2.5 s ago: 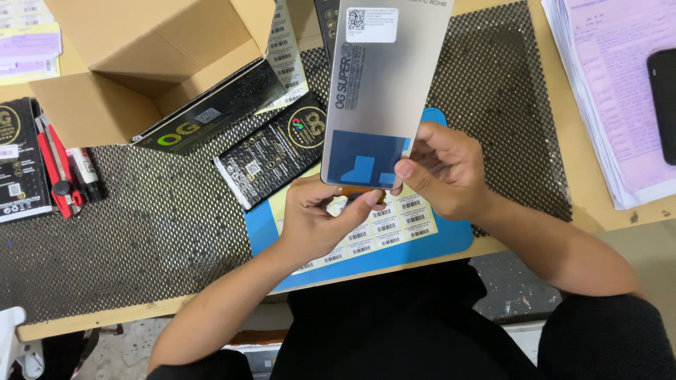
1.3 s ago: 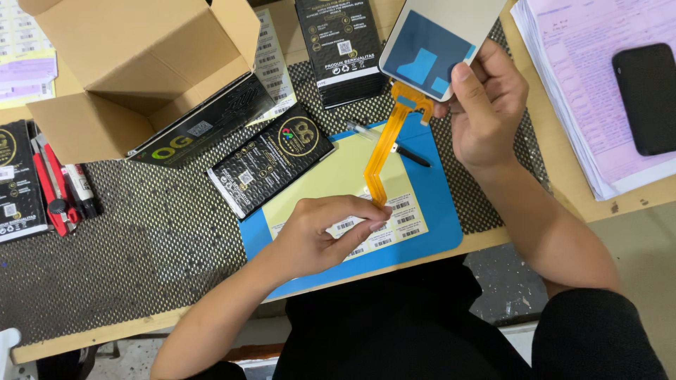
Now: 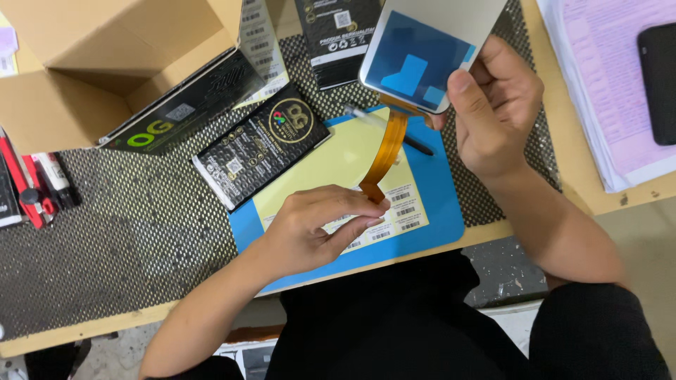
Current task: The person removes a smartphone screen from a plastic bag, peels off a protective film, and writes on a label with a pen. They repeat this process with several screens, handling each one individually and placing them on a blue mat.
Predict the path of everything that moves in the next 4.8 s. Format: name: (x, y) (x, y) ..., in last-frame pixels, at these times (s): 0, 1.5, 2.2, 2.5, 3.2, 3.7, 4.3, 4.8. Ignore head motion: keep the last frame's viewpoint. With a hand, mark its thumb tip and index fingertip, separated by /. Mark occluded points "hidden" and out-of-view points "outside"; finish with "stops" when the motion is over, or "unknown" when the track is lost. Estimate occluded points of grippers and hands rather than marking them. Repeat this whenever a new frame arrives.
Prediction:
phone screen with orange flex cable: (441, 16) (340, 67) (328, 139) (331, 138) (292, 113) (349, 72) (360, 82) (277, 33)
clear printed protective film: hidden hidden hidden hidden (292, 113) (349, 72) (360, 95) (247, 78)
left hand: (375, 225)/(383, 215) (360, 184)/(373, 197) (356, 202)/(351, 189) (342, 192)/(358, 184) (195, 125)/(203, 118) (329, 159)/(293, 116) (331, 156)/(314, 121) (272, 127)/(237, 96)
right hand: (457, 73)/(441, 46) (382, 176)/(360, 154) (365, 176)/(350, 174) (363, 178)/(352, 177) (374, 140)/(374, 146) (440, 46)/(446, 19) (377, 131)/(374, 125) (402, 219)/(405, 227)

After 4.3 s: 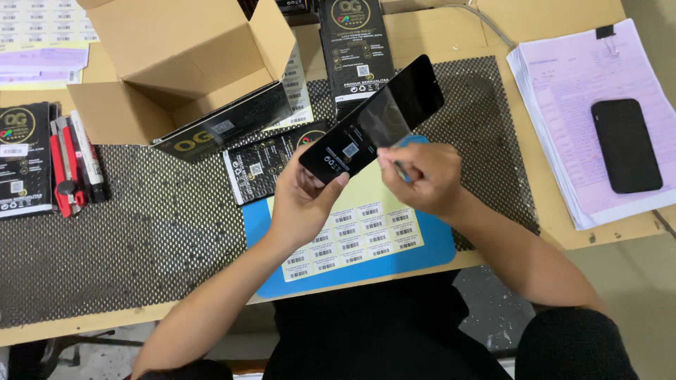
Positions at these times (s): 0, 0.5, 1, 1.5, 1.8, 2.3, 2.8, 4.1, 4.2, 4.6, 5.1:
phone screen with orange flex cable: (372, 119) (315, 75) (374, 113) (379, 121) (358, 104) (303, 77) (346, 85) (312, 61) (309, 60) (364, 124) (379, 173)
clear printed protective film: (372, 129) (287, 105) (374, 113) (379, 121) (354, 133) (367, 164) (363, 182) (329, 187) (327, 181) (371, 127) (383, 151)
left hand: (342, 176)/(332, 146) (301, 145)/(275, 118) (340, 177)/(330, 142) (349, 179)/(341, 145) (339, 162)/(330, 144) (302, 163)/(269, 128) (318, 179)/(277, 117) (303, 161)/(263, 111) (299, 158)/(262, 103) (328, 167)/(328, 126) (328, 171)/(347, 157)
right hand: (384, 157)/(381, 152) (402, 225)/(404, 234) (448, 100)/(448, 76) (451, 91)/(455, 89) (377, 163)/(382, 163) (456, 150)/(453, 146) (459, 166)/(450, 161) (393, 207)/(392, 206) (391, 198)/(391, 196) (455, 110)/(458, 118) (448, 102)/(451, 119)

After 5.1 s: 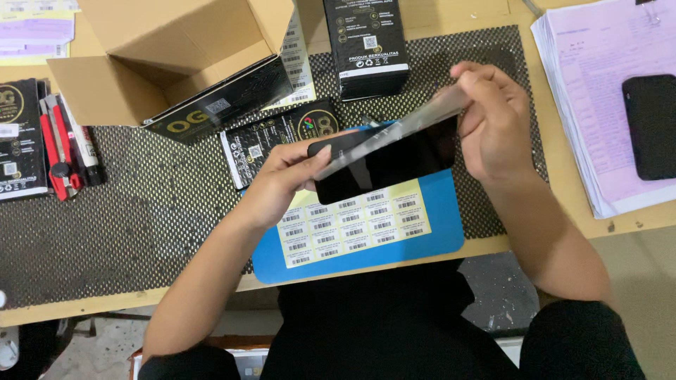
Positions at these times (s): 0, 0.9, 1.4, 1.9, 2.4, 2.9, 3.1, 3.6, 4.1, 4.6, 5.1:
phone screen with orange flex cable: (386, 156) (375, 127) (360, 97) (370, 91) (368, 101) (373, 106) (391, 125) (399, 161) (347, 115) (341, 114) (347, 116)
clear printed protective film: (391, 132) (393, 125) (372, 103) (370, 91) (368, 101) (373, 106) (391, 125) hidden hidden hidden hidden
left hand: (330, 154)/(352, 139) (316, 134)/(343, 125) (296, 128)/(321, 116) (315, 144)/(326, 113) (315, 142)/(333, 109) (298, 132)/(324, 114) (306, 132)/(335, 123) (335, 190)/(353, 217) (346, 174)/(336, 116) (342, 159)/(331, 108) (349, 157)/(339, 109)
right hand: (465, 77)/(467, 96) (484, 86)/(483, 93) (485, 58)/(481, 57) (362, 194)/(339, 161) (400, 129)/(393, 67) (436, 95)/(435, 52) (426, 98)/(442, 85) (419, 138)/(432, 126) (390, 170)/(389, 164) (401, 204)/(396, 201) (402, 204)/(396, 200)

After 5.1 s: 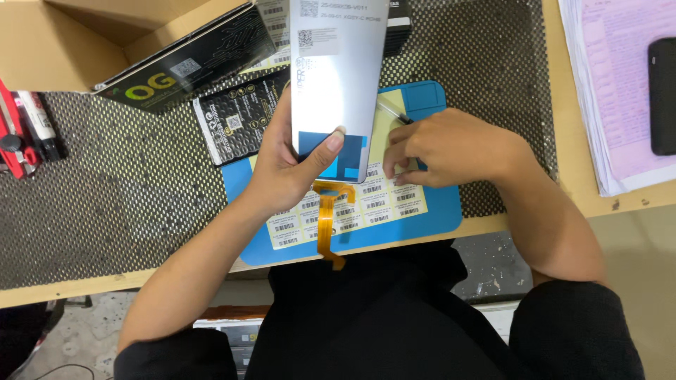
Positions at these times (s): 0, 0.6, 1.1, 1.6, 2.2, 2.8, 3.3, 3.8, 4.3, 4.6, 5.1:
phone screen with orange flex cable: (336, 82) (341, 80) (360, 100) (371, 121) (351, 142) (324, 121) (343, 127) (348, 129) stops
clear pen with black grip: (397, 114) (397, 114) hidden hidden hidden (400, 109) (475, 90) (438, 137) (442, 143) stops
small white barcode sticker: (402, 180) (413, 170) (395, 129) (376, 116) (341, 137) (316, 108) (333, 121) (342, 133) (344, 142) stops
left hand: (338, 133)/(326, 74) (339, 136)/(328, 78) (352, 145)/(349, 116) (373, 167)/(368, 140) (356, 140)/(355, 113) (297, 106)/(313, 80) (334, 129)/(335, 111) (347, 143)/(342, 106) (353, 151)/(348, 121) stops
right hand: (398, 182)/(392, 177) (420, 178)/(419, 173) (395, 113)/(382, 124) (386, 112)/(392, 73) (367, 132)/(387, 58) (412, 148)/(405, 91) (399, 107)/(421, 103) (360, 124)/(390, 133) (370, 123)/(397, 139) stops

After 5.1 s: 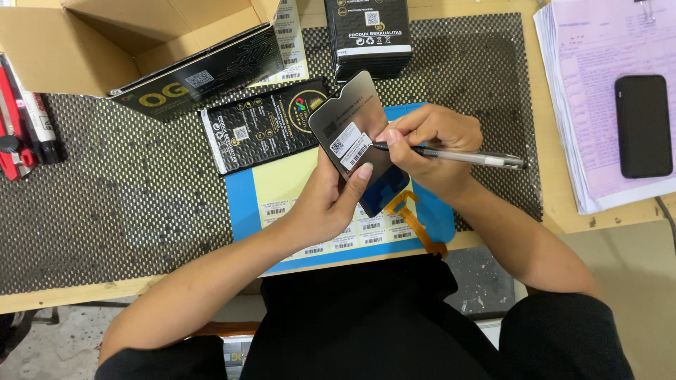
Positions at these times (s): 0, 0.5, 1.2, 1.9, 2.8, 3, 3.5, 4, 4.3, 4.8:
phone screen with orange flex cable: (359, 142) (357, 143) (357, 141) (348, 156) (408, 116) (438, 53) (450, 42) (376, 88) (389, 77) hidden
black OG plastic sleeve: (266, 127) (266, 127) (266, 127) (266, 127) (279, 119) (291, 125) (299, 125) (286, 126) (303, 122) (303, 117)
clear pen with black grip: (450, 154) (446, 153) (451, 155) hidden (425, 135) stops
small white barcode sticker: (357, 152) (354, 151) (354, 149) (343, 145) (408, 98) (453, 39) (469, 35) (361, 86) (378, 80) hidden
left hand: (361, 164)/(358, 133) (356, 161)/(356, 133) (355, 159)/(355, 127) (320, 137)/(343, 132) (323, 153)/(291, 75) (345, 137)/(319, 83) (355, 143)/(315, 73) (340, 130)/(315, 73) (360, 156)/(328, 75) (353, 136)/(327, 71)
right hand: (383, 133)/(408, 150) (381, 130)/(407, 149) (385, 126)/(411, 151) (397, 125)/(387, 68) (453, 85)/(456, 31) (493, 62)/(534, 3) (504, 62)/(561, 14) (389, 131)/(434, 61) (433, 92)/(455, 58) (366, 136)/(371, 94)

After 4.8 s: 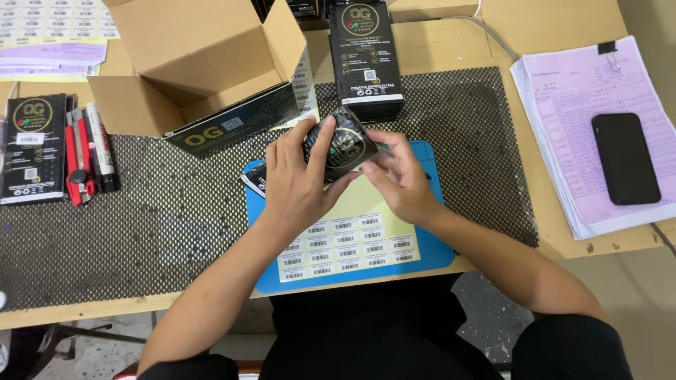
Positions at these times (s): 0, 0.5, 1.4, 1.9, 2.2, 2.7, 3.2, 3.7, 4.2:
black OG plastic sleeve: (315, 154) (314, 121) (241, 113) (227, 108) stops
black OG plastic sleeve: (364, 51) (364, 51) (405, 49) (306, 140) (352, 149) (350, 157) (343, 167) (314, 166) (314, 166)
phone screen with orange flex cable: hidden hidden hidden hidden hidden (404, 128) (437, 134) (382, 155) (352, 127)
left hand: (355, 169)/(332, 118) (290, 138)/(286, 113) (250, 107)/(239, 82) (356, 181)/(270, 107) (346, 168)/(334, 117) (352, 177)/(349, 123) (363, 190)/(354, 133) (355, 184)/(362, 171) (343, 170)/(344, 149)
right hand: (367, 170)/(371, 136) (399, 135)/(410, 99) (429, 108)/(453, 68) (345, 208)/(339, 177) (411, 150)/(393, 143) (421, 127)/(416, 144) (512, 83)/(484, 96) (419, 122)/(403, 149) (383, 175)/(369, 173)

